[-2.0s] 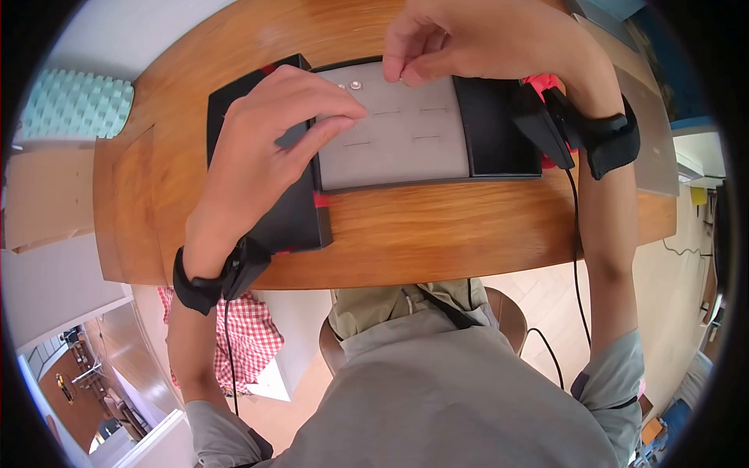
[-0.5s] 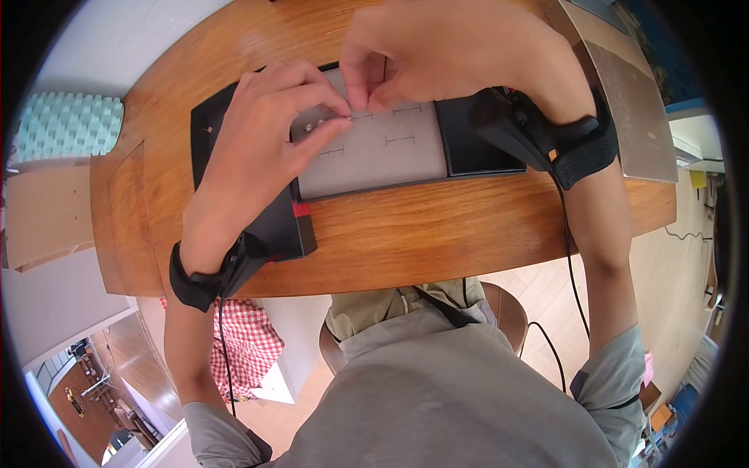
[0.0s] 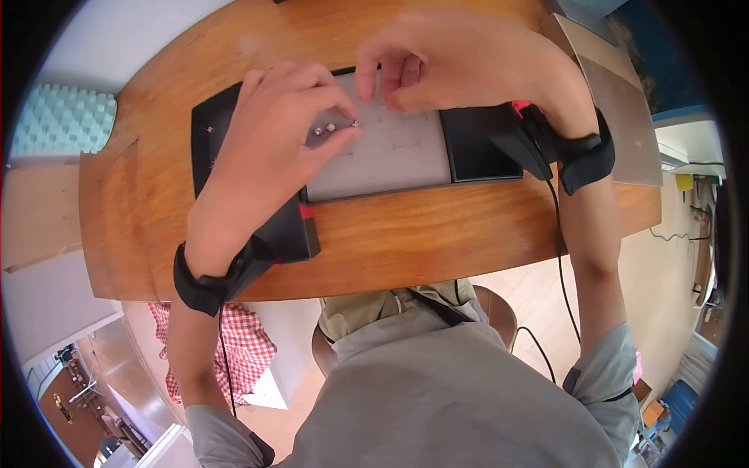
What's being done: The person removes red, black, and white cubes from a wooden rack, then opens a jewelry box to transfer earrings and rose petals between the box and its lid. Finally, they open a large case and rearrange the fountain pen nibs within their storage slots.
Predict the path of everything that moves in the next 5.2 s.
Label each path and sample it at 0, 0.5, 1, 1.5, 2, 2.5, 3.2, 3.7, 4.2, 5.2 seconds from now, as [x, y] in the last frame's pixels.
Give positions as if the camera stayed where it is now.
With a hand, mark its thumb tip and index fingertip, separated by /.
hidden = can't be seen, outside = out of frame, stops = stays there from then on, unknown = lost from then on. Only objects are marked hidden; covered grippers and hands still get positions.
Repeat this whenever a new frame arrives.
square stud earring: hidden [218, 176] [218, 176] [218, 176] [218, 176] [218, 176] [218, 176] [218, 176] [218, 176] [189, 172]
left hand: [345, 132]/[340, 116] [343, 127]/[346, 119] [334, 138]/[331, 119] [341, 136]/[338, 116] [343, 136]/[337, 117] [337, 138]/[333, 121] [344, 134]/[341, 118] [243, 131]/[240, 122] [207, 183]/[205, 171] [183, 176]/[191, 178]
right hand: [401, 94]/[383, 90] [403, 111]/[380, 97] [394, 116]/[375, 95] [389, 117]/[376, 95] [385, 116]/[369, 104] [382, 112]/[366, 110] [382, 113]/[373, 96] [379, 101]/[366, 89] [365, 94]/[350, 82] [227, 151]/[229, 138]

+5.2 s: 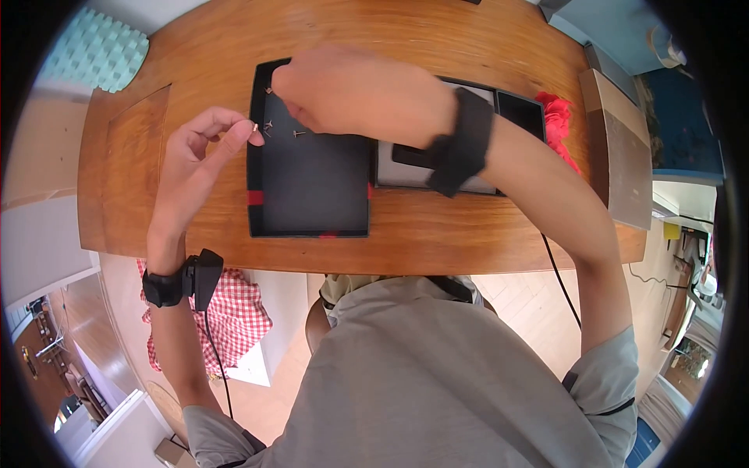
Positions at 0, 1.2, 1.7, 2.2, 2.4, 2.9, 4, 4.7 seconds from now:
square stud earring: [255, 126] [301, 164] [301, 164] [301, 164] [301, 164] hidden hidden hidden
small gem stud earring: hidden hidden hidden [471, 107] [476, 109] hidden [490, 132] [488, 135]
small gem stud earring: [297, 133] [297, 133] [297, 133] [297, 133] [300, 127] hidden hidden [470, 125]
left hand: [248, 129]/[252, 134] [265, 133]/[265, 113] [256, 131]/[264, 108] [275, 131]/[282, 113] [285, 132]/[287, 123] [372, 109]/[377, 97] [458, 131]/[467, 121] [462, 132]/[469, 122]
right hand: [301, 116]/[305, 103] [465, 104]/[451, 88] [484, 109]/[475, 96] [484, 112]/[476, 99] [483, 116]/[477, 102] [492, 125]/[480, 114] [501, 140]/[497, 125] [495, 143]/[495, 128]

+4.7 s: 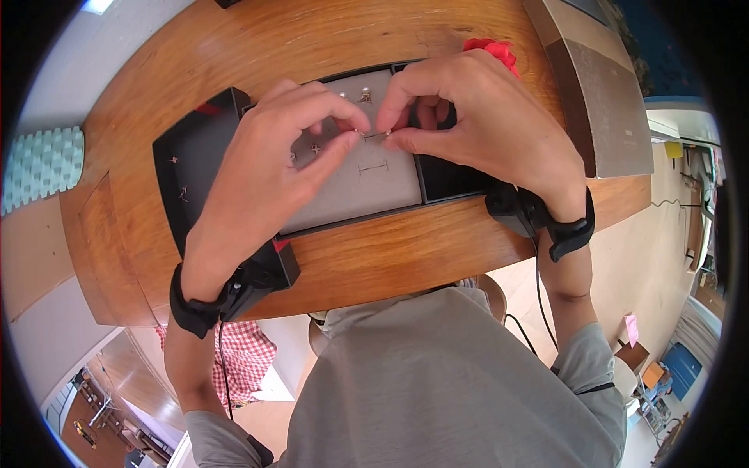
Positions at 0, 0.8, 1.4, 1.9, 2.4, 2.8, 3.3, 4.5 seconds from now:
right hand: [400, 139]/[393, 121] [399, 137]/[386, 119] [402, 132]/[387, 116] [401, 133]/[393, 119] [387, 127]/[388, 108] [390, 116]/[388, 98] [392, 105]/[389, 88] [332, 138]/[327, 115]

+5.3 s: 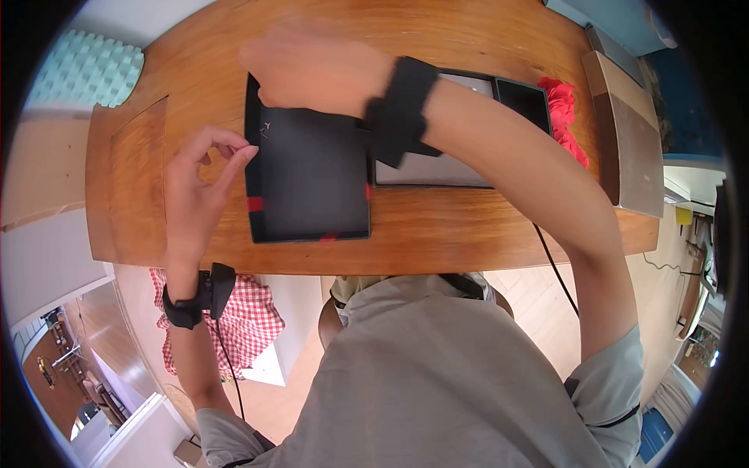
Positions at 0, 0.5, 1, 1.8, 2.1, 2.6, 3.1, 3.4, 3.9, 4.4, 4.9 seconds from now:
left hand: [249, 151]/[240, 148] [274, 148]/[263, 139] [363, 139]/[367, 127] [388, 141]/[398, 126] [390, 136]/[396, 128] [392, 143]/[400, 129] [388, 144]/[397, 132] [390, 139]/[394, 127] [392, 145]/[398, 135] [389, 145]/[390, 129] [396, 148]/[393, 132]
right hand: [270, 79]/[269, 78] [263, 87]/[262, 78] [396, 114]/[405, 106] [443, 146]/[429, 130] [444, 149]/[435, 135] [439, 140]/[428, 126] [440, 140]/[431, 125] [437, 131]/[433, 121] [434, 142]/[429, 132] [445, 135]/[438, 132] [442, 135]/[437, 131]

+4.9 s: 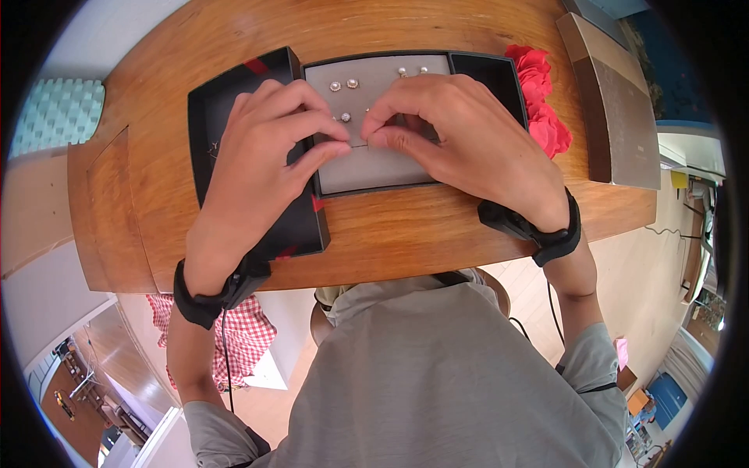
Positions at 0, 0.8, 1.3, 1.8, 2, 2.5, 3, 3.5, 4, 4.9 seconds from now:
right hand: [385, 131]/[380, 127] [374, 138]/[374, 131] [377, 138]/[381, 136] [365, 129]/[371, 117] [367, 118]/[367, 101] [370, 122]/[368, 105] [376, 124]/[371, 107] [373, 128]/[370, 110] [375, 131]/[379, 114] [375, 111]/[371, 89]

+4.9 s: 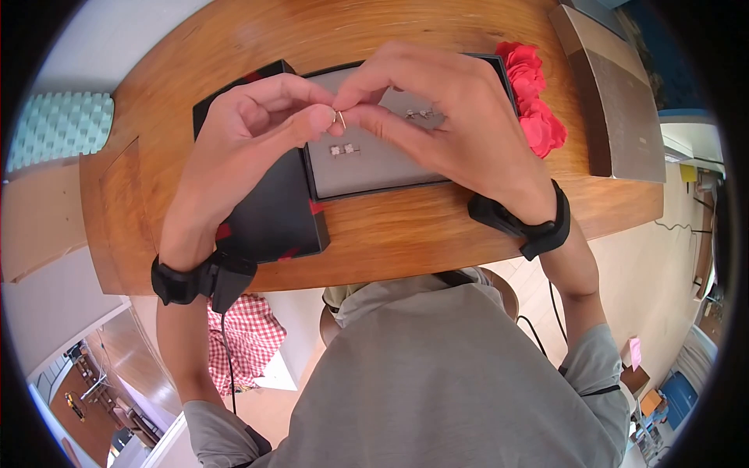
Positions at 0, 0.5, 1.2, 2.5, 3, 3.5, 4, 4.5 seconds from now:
angular silver stud earring: [339, 118] [383, 91] hidden [414, 143] [406, 141] [405, 141] [413, 140] [420, 138]
angular silver stud earring: hidden hidden [388, 113] [375, 119] [378, 130] [376, 129] [379, 124] [383, 119]
left hand: [332, 116]/[336, 111] [349, 98]/[354, 89] [379, 131]/[377, 121] [366, 128]/[379, 112] [371, 130]/[382, 120] [366, 133]/[381, 123] [374, 128]/[379, 118] [374, 121]/[388, 111]
right hand: [358, 118]/[352, 98] [401, 101]/[396, 86] [438, 124]/[427, 112] [427, 131]/[412, 114] [429, 136]/[425, 128] [429, 132]/[435, 122] [429, 127]/[435, 113] [428, 126]/[435, 114]

